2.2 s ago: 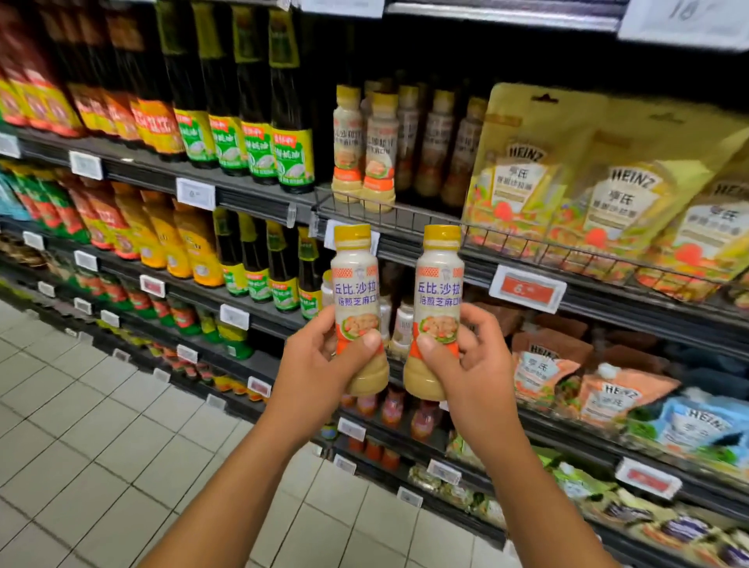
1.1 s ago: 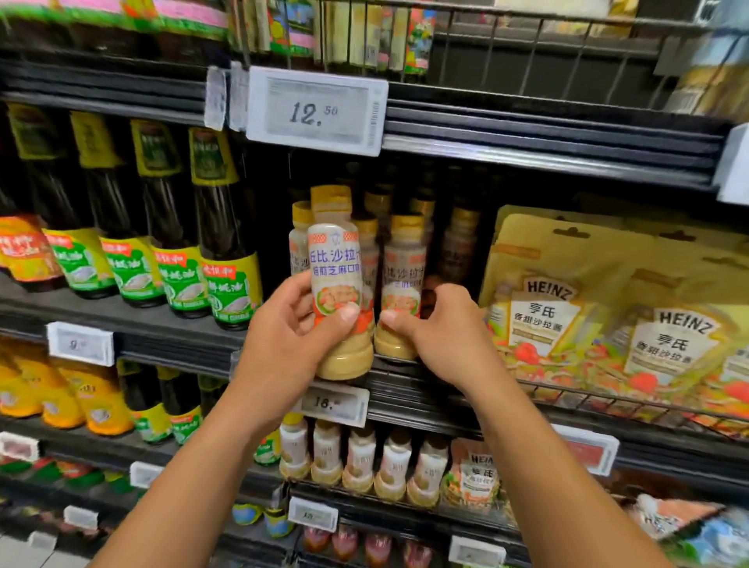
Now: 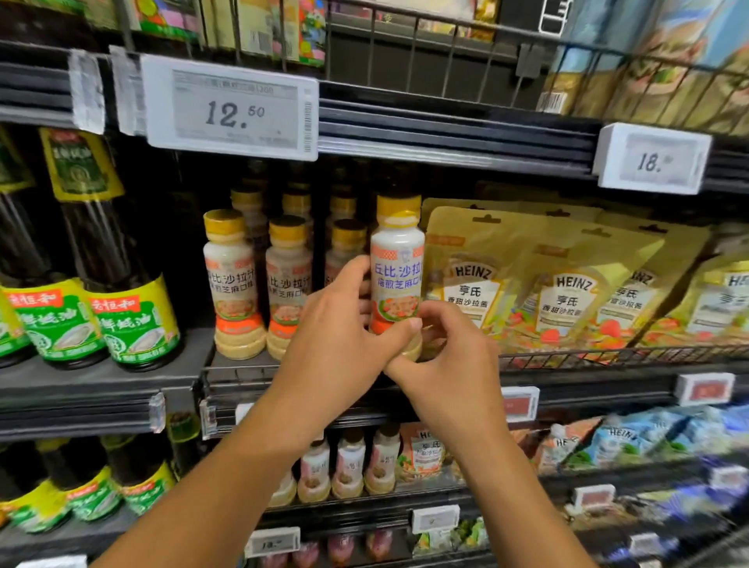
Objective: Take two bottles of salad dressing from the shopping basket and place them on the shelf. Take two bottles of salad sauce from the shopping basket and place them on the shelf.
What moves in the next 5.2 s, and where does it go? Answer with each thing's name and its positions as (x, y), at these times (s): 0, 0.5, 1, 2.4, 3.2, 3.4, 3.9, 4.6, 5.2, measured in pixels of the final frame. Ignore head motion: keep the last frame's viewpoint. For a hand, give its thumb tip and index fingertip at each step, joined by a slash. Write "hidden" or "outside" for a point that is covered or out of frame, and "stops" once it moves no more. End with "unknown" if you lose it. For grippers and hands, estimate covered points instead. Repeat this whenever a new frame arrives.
yellow-capped sesame dressing bottle: (397, 279) (394, 278) (397, 290) (399, 304) stops
left hand: (422, 325)/(401, 268) (428, 266)/(383, 212) (437, 272)/(416, 202) (486, 417)/(495, 405) outside outside outside outside outside
right hand: (381, 348)/(403, 313) (375, 332)/(399, 309) (374, 338)/(409, 320) (486, 388)/(501, 384) outside outside outside outside outside

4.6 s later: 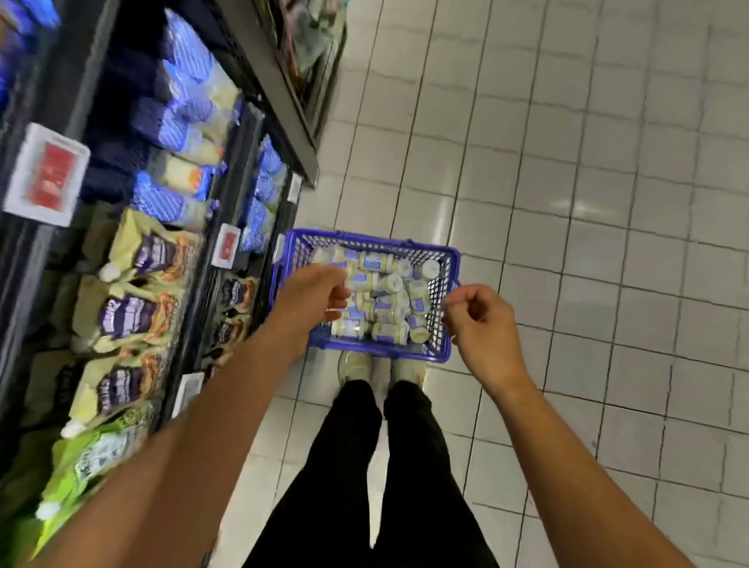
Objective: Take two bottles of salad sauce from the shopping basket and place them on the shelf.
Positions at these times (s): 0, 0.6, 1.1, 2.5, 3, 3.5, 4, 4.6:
white-lidded salad sauce jar: hidden (352, 298) (354, 301) (351, 262) (262, 124) outside hidden hidden
white-lidded salad sauce jar: hidden (380, 307) (379, 310) (386, 264) (344, 115) outside hidden hidden
left hand: (343, 273)/(346, 280) (347, 297)/(349, 301) (353, 287)/(356, 297) (354, 277)/(347, 251) (292, 166)/(240, 106) outside unknown
right hand: (453, 302)/(450, 309) (390, 296)/(394, 295) (380, 315)/(390, 298) (382, 278)/(382, 256) (326, 184)/(341, 96) outside unknown

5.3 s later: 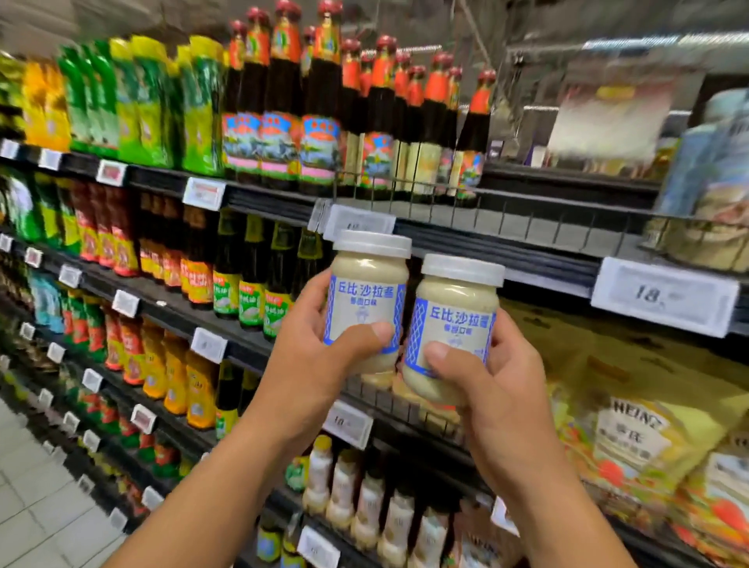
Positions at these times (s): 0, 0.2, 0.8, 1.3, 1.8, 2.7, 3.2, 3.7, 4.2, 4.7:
white-lidded salad sauce jar: (366, 300) (393, 202) (467, 65) (455, 168) (449, 185) (484, 194) (496, 198) (499, 199) (496, 194) (498, 190)
white-lidded salad sauce jar: (452, 328) (479, 240) (531, 73) (503, 178) (499, 192) (520, 198) (529, 202) (532, 201) (527, 195) (530, 194)
left hand: (384, 328)/(372, 277) (410, 203)/(409, 187) (479, 50)/(483, 54) (460, 168)/(467, 159) (443, 188)/(458, 126) (478, 194)/(496, 151) (493, 193)/(500, 165) (496, 187)/(506, 166) (508, 165)/(518, 147) (539, 115)/(557, 87)
right hand: (427, 353)/(435, 305) (452, 257)/(461, 216) (494, 83)/(503, 72) (471, 193)/(485, 179) (464, 196)/(496, 166) (508, 197)/(522, 157) (523, 198)/(534, 163) (525, 196)/(536, 163) (519, 178)/(527, 148) (515, 122)/(535, 113)

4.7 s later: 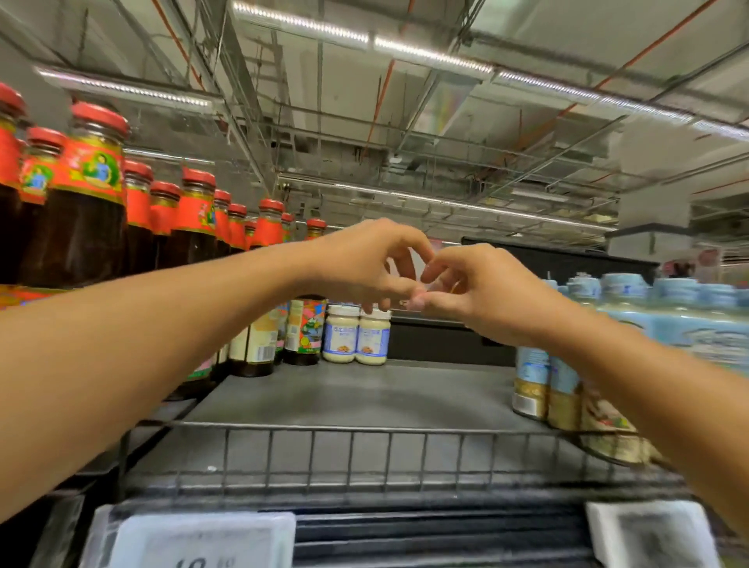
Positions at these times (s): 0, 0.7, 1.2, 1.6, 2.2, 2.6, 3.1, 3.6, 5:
left hand: (429, 294)/(441, 267) outside unknown

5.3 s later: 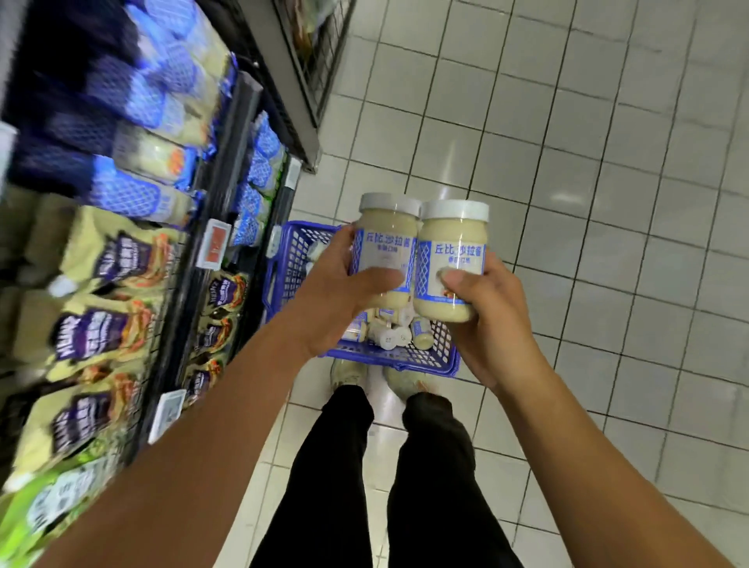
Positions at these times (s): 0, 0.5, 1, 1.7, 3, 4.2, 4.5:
white-lidded salad sauce jar: (385, 251) (174, 321) hidden hidden hidden hidden hidden
white-lidded salad sauce jar: (451, 260) (287, 328) hidden hidden hidden hidden hidden
left hand: (396, 283)/(392, 238) (235, 421)/(180, 261) unknown
right hand: (437, 273)/(431, 246) (285, 371)/(272, 242) unknown

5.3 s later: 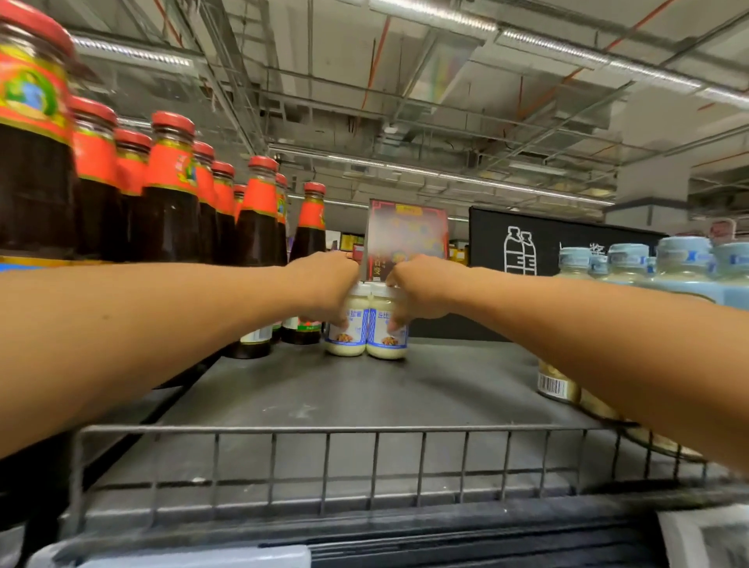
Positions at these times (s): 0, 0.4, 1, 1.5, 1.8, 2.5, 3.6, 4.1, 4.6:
left hand: (346, 325)/(343, 283) (338, 323)/(342, 282) (386, 262)/(388, 229) (620, 274)/(620, 240) unknown
right hand: (383, 332)/(400, 297) (374, 326)/(389, 296) (395, 296)/(409, 273) (567, 315)/(563, 296) outside unknown

